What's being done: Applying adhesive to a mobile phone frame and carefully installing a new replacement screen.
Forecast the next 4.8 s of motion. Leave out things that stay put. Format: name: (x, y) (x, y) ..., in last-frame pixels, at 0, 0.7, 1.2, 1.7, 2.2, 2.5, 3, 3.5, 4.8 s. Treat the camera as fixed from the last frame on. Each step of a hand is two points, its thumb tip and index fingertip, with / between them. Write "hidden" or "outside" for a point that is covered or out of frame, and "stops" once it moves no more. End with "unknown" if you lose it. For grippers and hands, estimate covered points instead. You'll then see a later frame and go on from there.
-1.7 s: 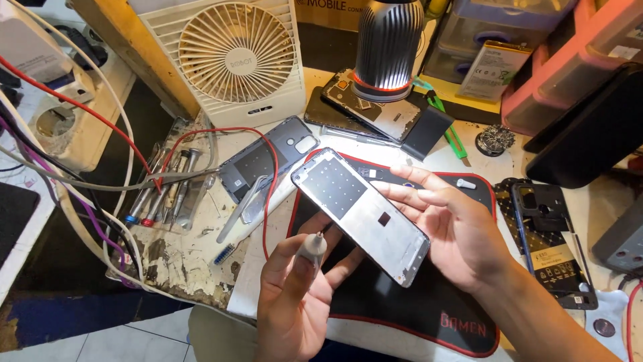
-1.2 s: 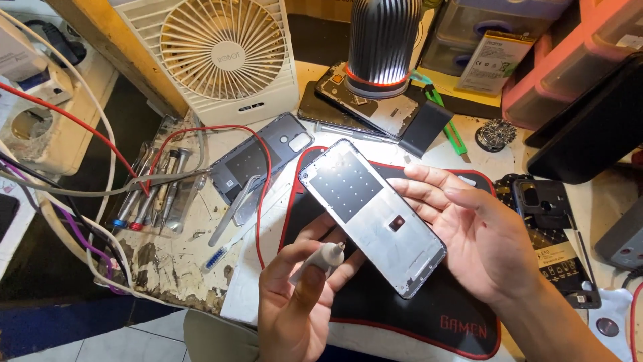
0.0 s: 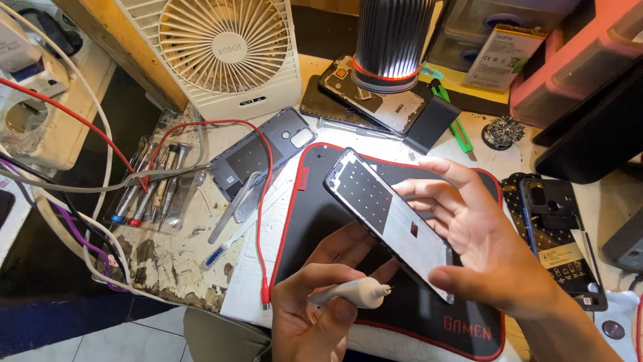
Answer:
silver and black phone frame: (389, 224) (389, 219) (388, 222) (388, 223) (392, 227) (394, 224) (392, 225) (376, 223) (389, 258)
white adhesive tube: (351, 294) (343, 278) (347, 281) (351, 277) (350, 283) (350, 279) (354, 282) (334, 279) (385, 188)
left hand: (348, 298)/(360, 282) (344, 285)/(348, 267) (349, 286)/(354, 268) (350, 286)/(355, 269) (351, 292)/(357, 275) (352, 287)/(359, 271) (356, 291)/(360, 271) (331, 288)/(335, 266) (395, 198)/(397, 187)
right hand: (437, 277)/(418, 167) (397, 282)/(423, 161) (396, 280)/(423, 165) (397, 277)/(415, 171) (400, 282)/(421, 170) (404, 280)/(417, 181) (406, 277)/(423, 163) (382, 281)/(413, 174) (468, 190)/(464, 173)

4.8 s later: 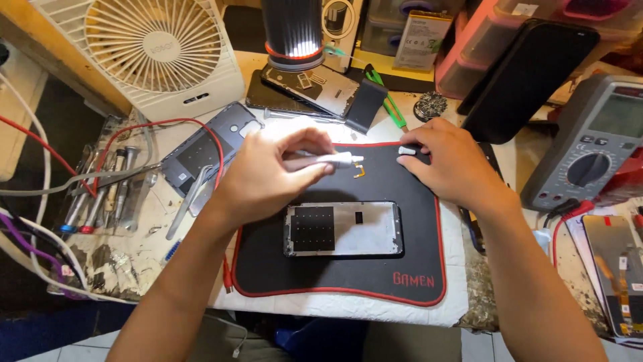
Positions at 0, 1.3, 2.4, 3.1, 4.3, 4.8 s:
small white tube cap: (407, 151) (385, 144) (376, 149) stops
left hand: (331, 169)/(331, 159) (344, 162)/(351, 146) (343, 167)/(345, 152) stops
right hand: (403, 160)/(399, 146) (375, 156)/(380, 152) (367, 160)/(368, 156) stops

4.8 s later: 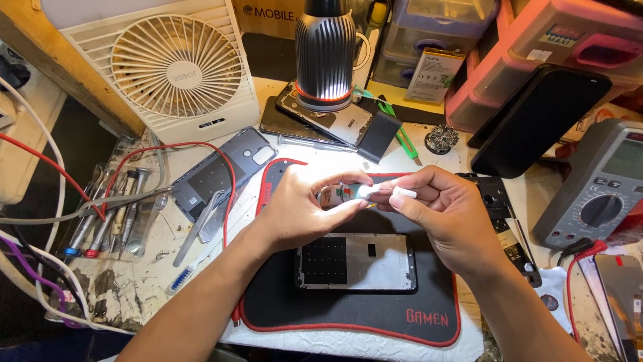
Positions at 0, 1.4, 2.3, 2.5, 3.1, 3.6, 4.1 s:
white adhesive tube: (348, 193) (340, 198) (359, 207) (362, 212) (428, 76) (405, 76) (405, 76)
small white tube cap: (405, 193) (387, 198) (389, 205) (388, 208) hidden hidden (416, 44)
left hand: (364, 202)/(367, 189) (359, 205)/(364, 189) (375, 216)/(384, 198) (381, 222)/(387, 198) (318, 153)/(319, 136) (317, 153)/(321, 139) (292, 145)/(305, 151)
right hand: (394, 199)/(392, 192) (387, 204)/(384, 194) (389, 201)/(395, 212) (390, 202)/(411, 224) (441, 30)/(463, 59) (396, 40)/(423, 48) (452, 118)/(433, 130)

